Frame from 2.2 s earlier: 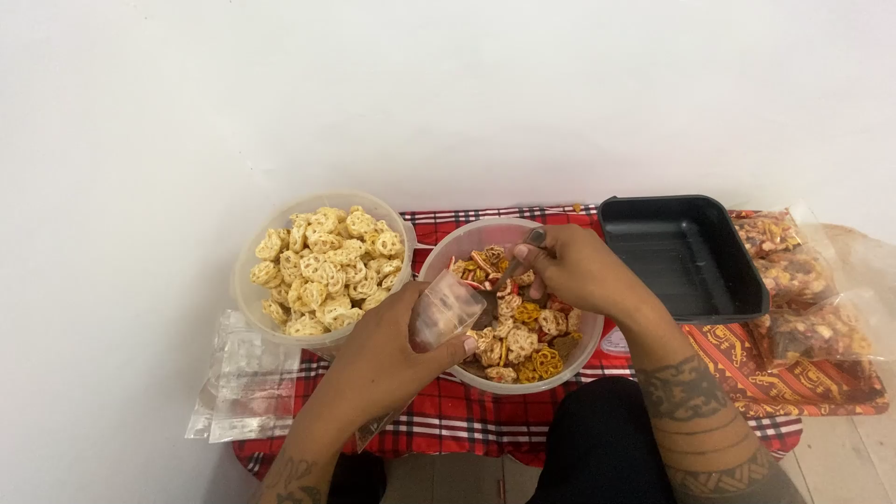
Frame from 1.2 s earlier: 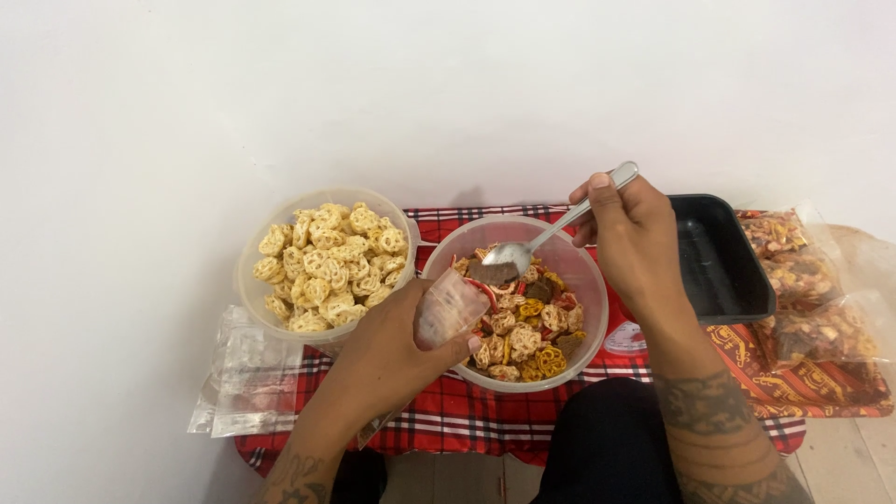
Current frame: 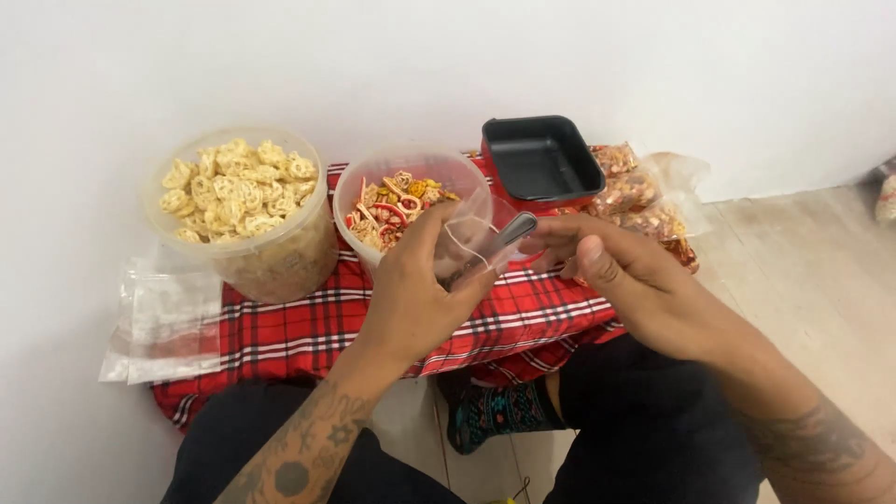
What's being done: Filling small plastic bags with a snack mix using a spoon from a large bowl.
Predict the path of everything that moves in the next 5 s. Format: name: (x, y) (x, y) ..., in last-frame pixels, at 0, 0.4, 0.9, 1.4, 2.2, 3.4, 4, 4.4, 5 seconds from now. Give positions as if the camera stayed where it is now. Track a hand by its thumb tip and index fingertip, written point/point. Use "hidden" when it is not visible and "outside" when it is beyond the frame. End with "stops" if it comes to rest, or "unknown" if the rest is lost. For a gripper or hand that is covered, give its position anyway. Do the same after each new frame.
metal spoon: (483, 256) (477, 263) (465, 276) (461, 291) (458, 316) (219, 421) (218, 382) (288, 404) (128, 476)
small clear plastic bag: (469, 252) (461, 258) (454, 269) (458, 292) (460, 313) (210, 431) (202, 405) (290, 407) (110, 487)
left hand: (494, 269)/(462, 207) (490, 281)/(460, 217) (492, 291)/(453, 228) (490, 313)/(459, 255) (482, 339)/(453, 278) (260, 440)/(201, 372) (249, 400)/(213, 366) (300, 422)/(289, 382) (164, 483)/(125, 460)
right hand: (587, 246)/(535, 229) (533, 342)/(537, 343) (520, 399)/(503, 381) (506, 271)/(484, 226) (506, 274)/(497, 266) (220, 408)/(201, 391) (372, 415)/(370, 423) (463, 341)/(438, 329) (398, 374)/(392, 368)

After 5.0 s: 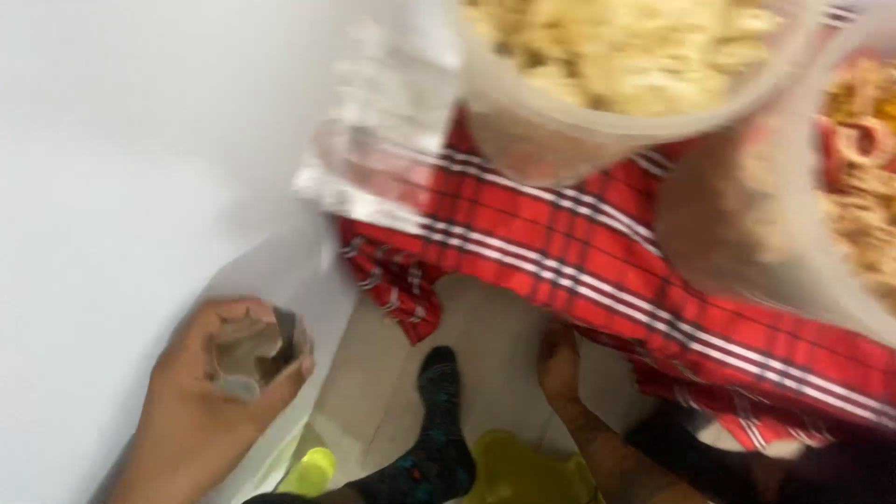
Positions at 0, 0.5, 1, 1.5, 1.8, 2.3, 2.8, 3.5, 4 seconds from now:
metal spoon: (277, 350) (322, 295) (308, 316) (391, 358) (514, 486) hidden hidden hidden hidden
small clear plastic bag: (255, 353) (318, 312) (298, 331) (372, 377) outside hidden hidden hidden hidden
left hand: (310, 384)/(279, 323) (351, 331)/(331, 277) (334, 354)/(320, 299) (417, 405)/(392, 330) outside/(523, 433) unknown
right hand: (547, 338)/(544, 327) (402, 311)/(395, 293) (510, 344)/(508, 334) (509, 376)/(515, 376) outside unknown

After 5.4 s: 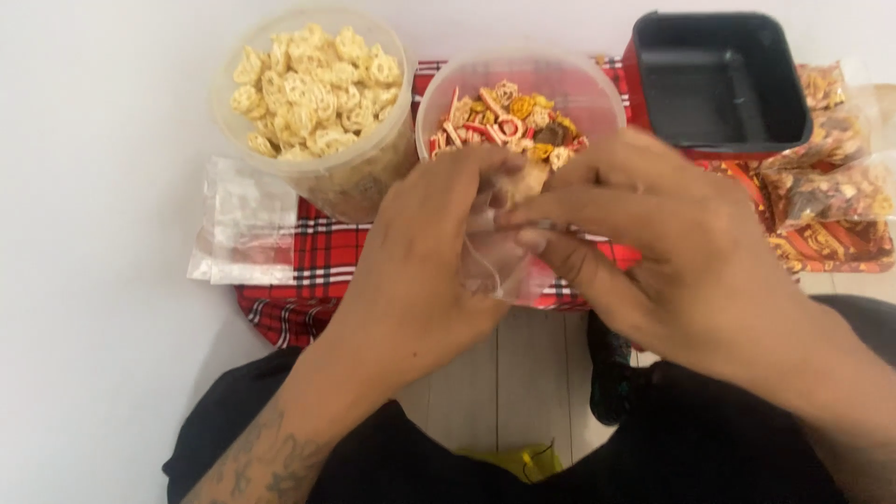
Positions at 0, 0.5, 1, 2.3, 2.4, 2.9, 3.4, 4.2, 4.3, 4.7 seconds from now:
metal spoon: hidden (533, 285) (498, 288) (503, 214) (514, 195) (553, 113) (584, 48) (530, 106) (535, 105) (543, 133)
small clear plastic bag: (501, 252) (513, 300) (488, 330) (491, 243) (485, 223) (487, 194) (432, 165) (425, 177) (426, 178) (437, 190)
left hand: (524, 260)/(518, 166) (547, 322)/(516, 214) (508, 357)/(475, 255) (523, 265)/(489, 167) (515, 243)/(490, 151) (516, 211)/(494, 131) (461, 195)/(438, 130) (455, 204)/(427, 140) (457, 203)/(429, 140) (465, 208)/(431, 152)
right hand: (541, 248)/(514, 226) (550, 308)/(519, 285) (522, 307)/(501, 281) (562, 239)/(528, 216) (559, 229)/(529, 201) (560, 203)/(518, 186) (660, 44)/(649, 21) (551, 114)/(542, 104) (558, 109)/(546, 103) (583, 109)/(573, 123)

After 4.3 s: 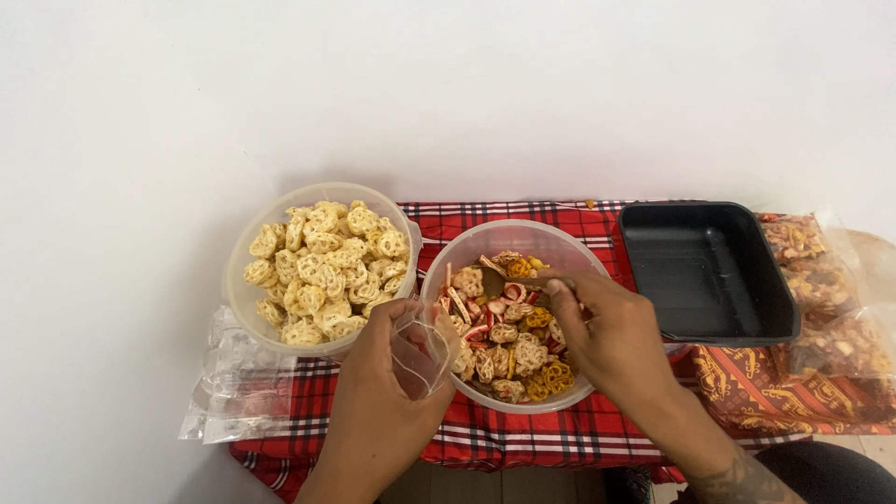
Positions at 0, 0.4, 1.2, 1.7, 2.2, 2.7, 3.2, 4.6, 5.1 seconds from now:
metal spoon: (529, 281) (537, 298) (563, 305) (541, 305) (530, 290) (557, 289) (582, 292) (495, 363) (535, 303)
small clear plastic bag: (423, 351) (434, 356) (449, 366) (444, 356) (438, 353) (444, 361) (460, 365) (460, 373) (415, 347)
left hand: (453, 379)/(427, 311) (461, 378)/(429, 315) (478, 387)/(442, 323) (469, 387)/(442, 314) (461, 381)/(429, 311) (468, 377)/(438, 319) (484, 385)/(453, 328) (485, 398)/(480, 321) (450, 357)/(415, 299)
right hand: (551, 290)/(540, 278) (575, 283)/(566, 289) (644, 283)/(611, 284) (618, 306)/(588, 291) (555, 296)/(543, 291) (607, 272)/(594, 273) (664, 266)/(631, 267) (546, 368)/(508, 365) (572, 297)/(559, 284)

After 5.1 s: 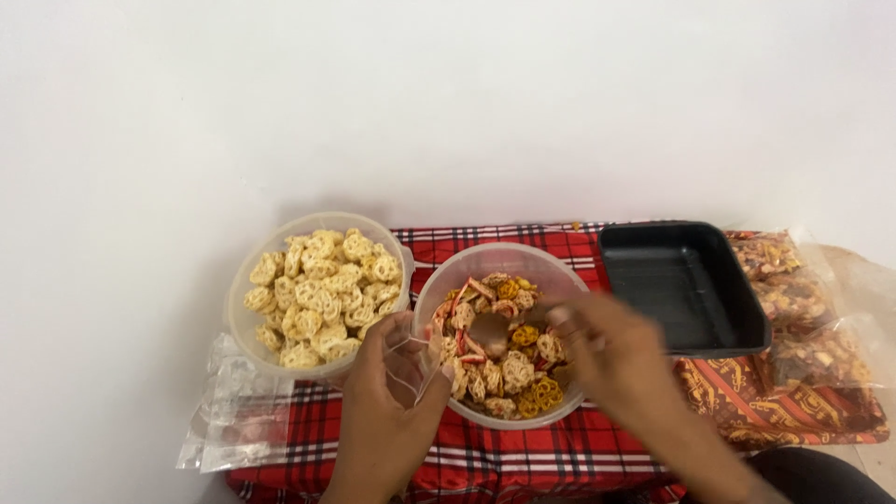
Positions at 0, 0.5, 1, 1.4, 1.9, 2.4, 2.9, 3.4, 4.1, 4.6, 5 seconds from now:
metal spoon: (526, 321) (524, 324) (563, 298) (567, 322) (496, 378) (485, 419) (565, 284) (528, 310) (527, 320) stops
small clear plastic bag: (413, 367) (418, 364) (434, 380) (443, 384) (468, 404) (471, 419) (431, 379) (409, 379) (397, 371) (407, 373) (434, 382)
left hand: (447, 375)/(413, 320) (448, 382)/(416, 319) (455, 403)/(430, 336) (472, 397)/(433, 339) (491, 426)/(475, 347) (491, 451)/(496, 365) (455, 406)/(440, 340) (445, 389)/(419, 330) (436, 387)/(407, 324) (439, 394)/(411, 328) (451, 419)/(417, 332)
right hand: (561, 314)/(549, 301) (558, 314)/(544, 306) (625, 277)/(601, 275) (640, 284)/(609, 288) (549, 373)/(525, 361) (515, 418)/(494, 424) (631, 295)/(614, 270) (554, 334)/(533, 310) (550, 326)/(540, 313) (552, 317)/(548, 309) (570, 308)/(558, 305)

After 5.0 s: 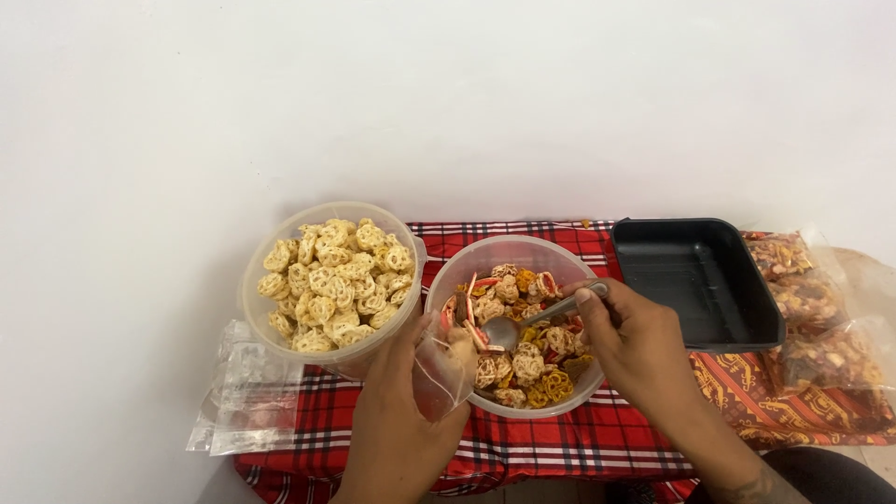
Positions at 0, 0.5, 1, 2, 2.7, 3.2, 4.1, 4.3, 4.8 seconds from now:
metal spoon: (540, 315) (546, 310) (563, 305) (498, 368) (521, 301) (534, 323) (524, 335) (514, 353) (485, 404)
small clear plastic bag: (442, 372) (446, 373) (455, 381) (456, 398) (443, 384) (450, 355) (457, 376) (457, 383) (471, 412)
left hand: (459, 409)/(426, 323) (455, 417)/(429, 328) (464, 426)/(439, 338) (480, 417)/(462, 343) (469, 400)/(441, 338) (477, 381)/(451, 310) (479, 396)/(448, 333) (481, 404)/(454, 337) (499, 442)/(495, 360)
right hand: (580, 301)/(567, 299) (592, 289)/(580, 299) (633, 277)/(603, 280) (549, 361)/(526, 359) (552, 312)/(545, 295) (563, 313)/(556, 308) (583, 309)/(560, 301) (500, 387)/(481, 381) (497, 404)/(490, 418)

